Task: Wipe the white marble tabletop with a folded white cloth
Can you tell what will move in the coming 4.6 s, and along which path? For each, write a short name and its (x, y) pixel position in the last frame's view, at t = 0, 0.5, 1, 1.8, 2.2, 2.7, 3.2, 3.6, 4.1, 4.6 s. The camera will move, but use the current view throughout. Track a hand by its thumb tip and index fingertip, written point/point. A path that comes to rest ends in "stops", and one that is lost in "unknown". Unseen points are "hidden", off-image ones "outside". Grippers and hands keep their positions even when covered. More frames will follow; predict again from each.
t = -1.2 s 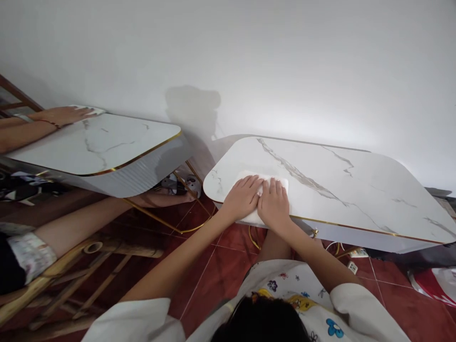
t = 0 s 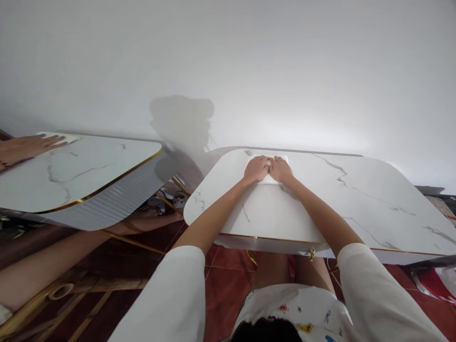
folded white cloth: (268, 169) (268, 157) (279, 154) (274, 170) (265, 191) (251, 220) (277, 216) (278, 180) (278, 161) (279, 155)
left hand: (266, 166)/(270, 161) (266, 154)/(270, 150) (277, 150)/(280, 148) (271, 167)/(277, 161) (262, 189)/(267, 180) (250, 218)/(256, 202) (275, 212)/(279, 199) (277, 177)/(278, 174) (276, 155)/(279, 154) (277, 149)/(279, 150)
right hand: (271, 165)/(270, 159) (271, 153)/(269, 149) (282, 150)/(280, 147) (276, 167)/(277, 159) (265, 190)/(269, 179) (255, 221)/(258, 202) (281, 215)/(279, 198) (281, 178)/(278, 169) (280, 155)/(279, 154) (281, 150)/(279, 150)

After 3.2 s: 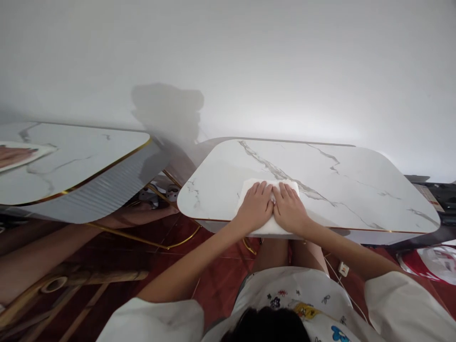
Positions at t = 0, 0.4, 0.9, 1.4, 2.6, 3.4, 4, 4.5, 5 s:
folded white cloth: (271, 203) (272, 170) (272, 151) (273, 145) (281, 157) (276, 181) (272, 208) (286, 200) (288, 171)
left hand: (269, 200)/(273, 187) (270, 167)/(272, 164) (270, 145)/(273, 144) (271, 140)/(273, 140) (279, 153)/(283, 149) (276, 179)/(281, 171) (270, 204)/(274, 190) (286, 196)/(288, 186) (288, 166)/(290, 164)
right hand: (275, 202)/(273, 186) (275, 167)/(272, 159) (274, 146)/(273, 144) (275, 140)/(273, 140) (283, 153)/(283, 148) (279, 179)/(281, 169) (277, 204)/(276, 190) (292, 196)/(288, 184) (293, 166)/(289, 160)

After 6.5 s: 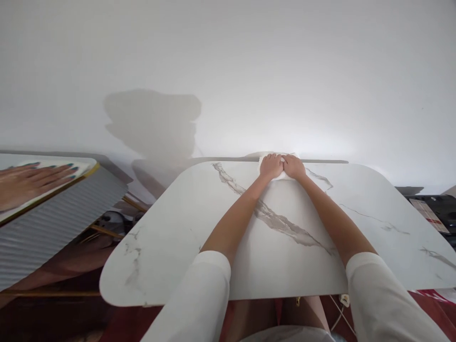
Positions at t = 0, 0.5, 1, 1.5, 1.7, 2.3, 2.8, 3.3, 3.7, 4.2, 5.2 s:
folded white cloth: (281, 165) (284, 180) (287, 227) (284, 260) (287, 262) (303, 227) (294, 185) (287, 169) (286, 168) (302, 166) (311, 197)
left hand: (280, 161)/(282, 159) (282, 176)/(284, 171) (285, 223)/(287, 208) (283, 257)/(283, 231) (288, 262)/(286, 235) (303, 225)/(304, 212) (293, 181)/(294, 176) (287, 165)/(289, 161) (286, 164)/(288, 160) (303, 162)/(303, 160) (312, 195)/(310, 186)
right hand: (286, 160)/(282, 157) (287, 176)/(285, 168) (290, 223)/(288, 206) (291, 256)/(286, 231) (296, 261)/(290, 235) (308, 223)/(303, 207) (298, 180)/(293, 171) (292, 165)/(287, 159) (292, 163)/(287, 158) (308, 161)/(303, 157) (316, 193)/(309, 183)

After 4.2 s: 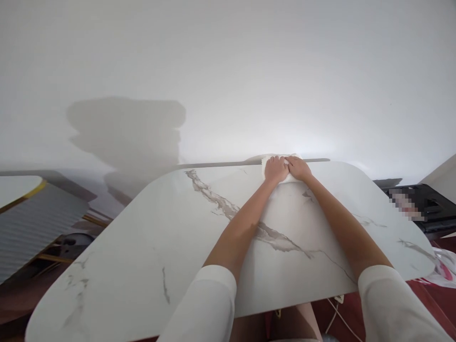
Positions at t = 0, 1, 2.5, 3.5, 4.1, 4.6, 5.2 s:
folded white cloth: (284, 168) (292, 199) (299, 203) (285, 170) (295, 168) (300, 179) (310, 206)
left hand: (284, 164)/(284, 162) (291, 197)/(291, 188) (302, 199)/(297, 191) (288, 165)/(287, 162) (297, 164)/(296, 162) (302, 177)/(301, 172) (315, 204)/(310, 193)
right hand: (289, 163)/(284, 159) (296, 195)/(290, 185) (303, 196)/(294, 189) (292, 164)/(287, 159) (302, 164)/(297, 157) (307, 175)/(301, 168) (319, 200)/(310, 189)

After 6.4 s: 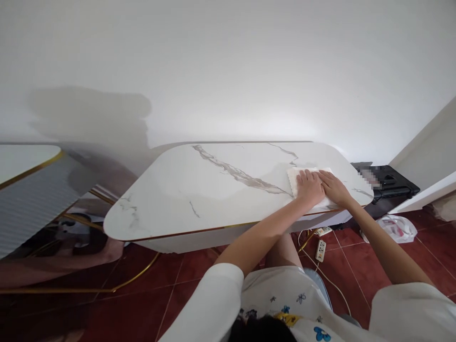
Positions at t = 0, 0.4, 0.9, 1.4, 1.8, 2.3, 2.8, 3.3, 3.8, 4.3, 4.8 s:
folded white cloth: (313, 189) (302, 164) (289, 150) (289, 148) (293, 147) (300, 157) (307, 175) (315, 196) (327, 197) (310, 170) (297, 153)
left hand: (320, 185)/(313, 173) (307, 161)/(304, 158) (293, 147)/(292, 145) (293, 144)/(291, 142) (298, 142)/(296, 142) (306, 153)/(301, 149) (314, 171)/(307, 162) (324, 191)/(315, 179) (337, 193)/(327, 180) (320, 167)/(312, 160) (302, 149)/(299, 147)
right hand: (320, 182)/(312, 173) (309, 161)/(303, 155) (297, 147)/(292, 143) (295, 144)/(291, 141) (300, 142)/(295, 140) (307, 153)/(302, 148) (315, 171)/(308, 163) (324, 191)/(315, 180) (336, 191)/(326, 181) (319, 166)/(312, 160) (303, 147)/(298, 146)

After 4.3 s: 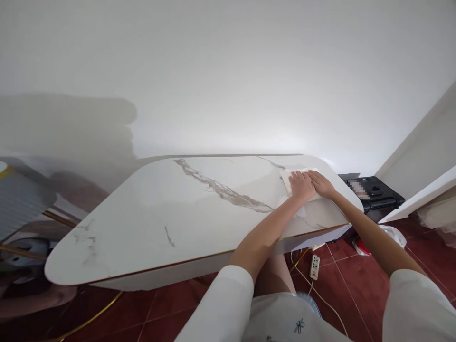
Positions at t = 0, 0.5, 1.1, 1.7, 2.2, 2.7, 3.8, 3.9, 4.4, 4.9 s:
folded white cloth: (301, 184) (288, 167) (286, 164) (298, 167) (307, 184) (318, 203) (333, 197) (327, 190) (304, 171) (295, 165)
left hand: (311, 182)/(303, 173) (293, 163)/(289, 160) (292, 160)/(288, 156) (305, 164)/(300, 160) (316, 180)/(308, 172) (328, 202)/(318, 189) (341, 193)/(332, 182) (335, 187)/(328, 178) (311, 168)/(307, 164) (301, 161)/(298, 158)
right hand: (310, 180)/(303, 174) (294, 160)/(289, 159) (293, 159)/(288, 156) (306, 163)/(300, 159) (316, 179)/(308, 173) (328, 200)/(318, 190) (340, 189)/(331, 184) (335, 184)/(326, 179) (313, 168)/(307, 163) (304, 161)/(298, 157)

